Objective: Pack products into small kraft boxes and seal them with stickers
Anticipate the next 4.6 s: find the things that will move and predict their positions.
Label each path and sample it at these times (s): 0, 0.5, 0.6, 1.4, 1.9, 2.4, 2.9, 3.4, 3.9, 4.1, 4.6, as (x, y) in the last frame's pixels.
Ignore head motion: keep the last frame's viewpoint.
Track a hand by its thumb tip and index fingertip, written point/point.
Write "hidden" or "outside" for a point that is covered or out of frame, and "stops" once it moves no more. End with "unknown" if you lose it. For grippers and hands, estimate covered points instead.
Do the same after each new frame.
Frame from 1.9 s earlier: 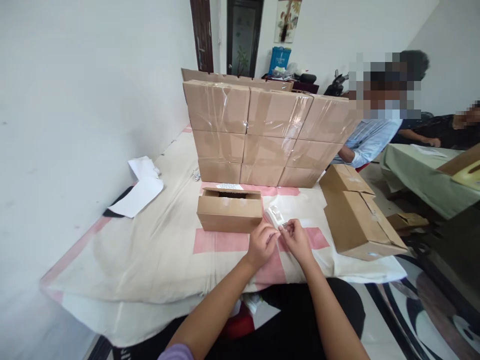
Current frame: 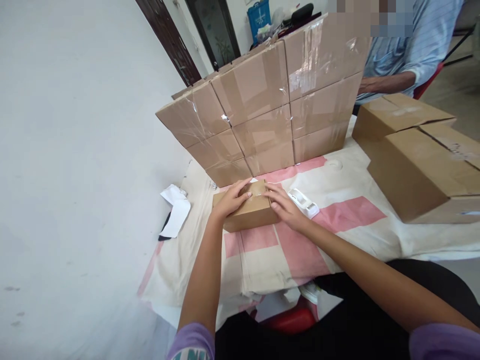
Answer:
small kraft box: (246, 207) (220, 230) (219, 224) (210, 213) stops
white sticker sheet: (253, 180) (252, 189) (254, 191) (256, 190) (289, 195) (292, 199) (305, 197) (304, 192) (302, 189) (298, 191) (268, 195)
left hand: (251, 194)/(253, 180) (218, 213)/(225, 204) (215, 203)/(223, 198) (273, 206)/(265, 199) (275, 216)/(268, 223) (273, 215)/(270, 208) (279, 221)/(277, 209) (274, 216)/(279, 209) (272, 214)/(273, 216) (267, 210)/(268, 213) (265, 208)/(265, 212)
right hand: (273, 200)/(264, 191) (255, 201)/(264, 185) (256, 196)/(262, 184) (275, 198)/(276, 197) (279, 201)/(289, 213) (274, 215)/(274, 221) (274, 212)/(276, 223) (274, 212)/(277, 222) (277, 215)/(275, 221) (275, 218)/(273, 223) (272, 208)/(272, 196)

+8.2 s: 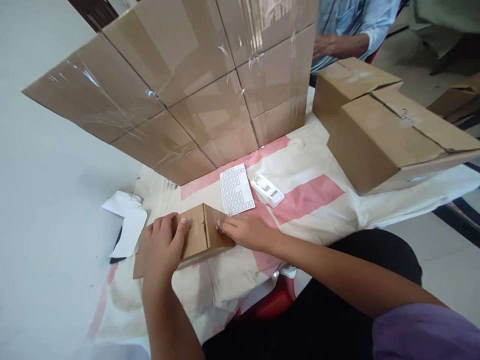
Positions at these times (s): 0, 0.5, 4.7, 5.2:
small kraft box: (187, 238) (186, 239) (200, 232) (196, 233)
right hand: (226, 228)/(224, 231) (225, 229)/(224, 231) (225, 270)/(222, 215) (250, 280)/(273, 205)

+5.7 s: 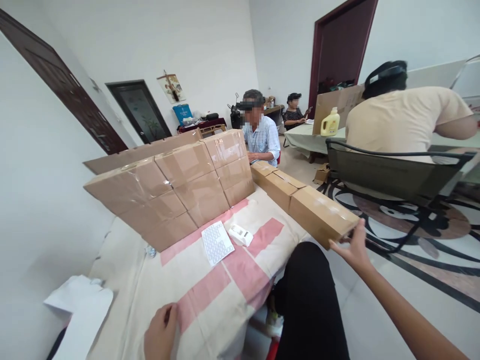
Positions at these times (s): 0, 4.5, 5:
small kraft box: (323, 216) (295, 198) (295, 198)
white sticker sheet: (217, 242) (143, 308) (139, 309)
right hand: (319, 233)/(352, 213) (138, 341)/(137, 315) (213, 312)/(210, 311)

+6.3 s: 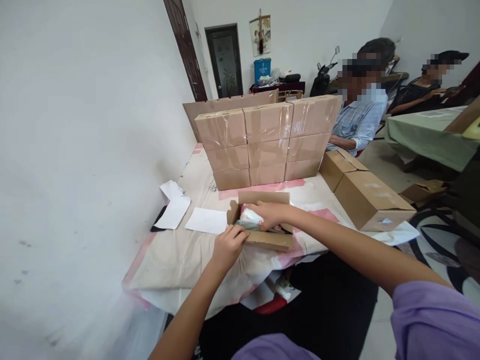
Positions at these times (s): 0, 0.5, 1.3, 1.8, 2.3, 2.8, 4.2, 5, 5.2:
small kraft box: (261, 224) (258, 222) (257, 216) (264, 218) (261, 218) (261, 216) (254, 207) stops
left hand: (244, 233)/(249, 234) (243, 232)/(245, 228) (235, 220)/(222, 204) (237, 218)/(242, 213) (256, 226)/(249, 213) (255, 225)/(248, 208) (304, 219)/(302, 201) (300, 211)/(289, 198) (299, 211)/(288, 198)
right hand: (262, 231)/(245, 209) (254, 223)/(250, 216) (281, 206)/(280, 191) (281, 214)/(275, 206) (289, 203)/(283, 199) (297, 197)/(293, 208) unknown

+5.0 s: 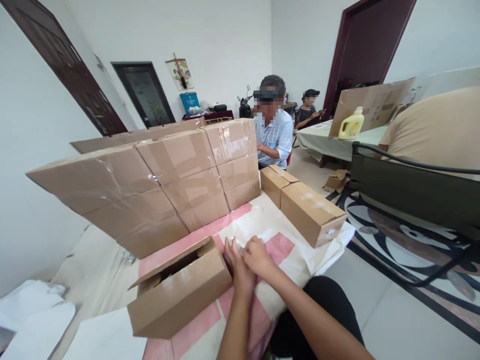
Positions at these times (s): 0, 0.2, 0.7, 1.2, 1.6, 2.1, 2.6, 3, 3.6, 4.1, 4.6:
right hand: (247, 249)/(246, 254) (250, 248)/(248, 254) (253, 251)/(251, 257) (254, 253)/(253, 260) (255, 252)/(254, 261) (254, 253)/(254, 261) (254, 254)/(253, 259) stops

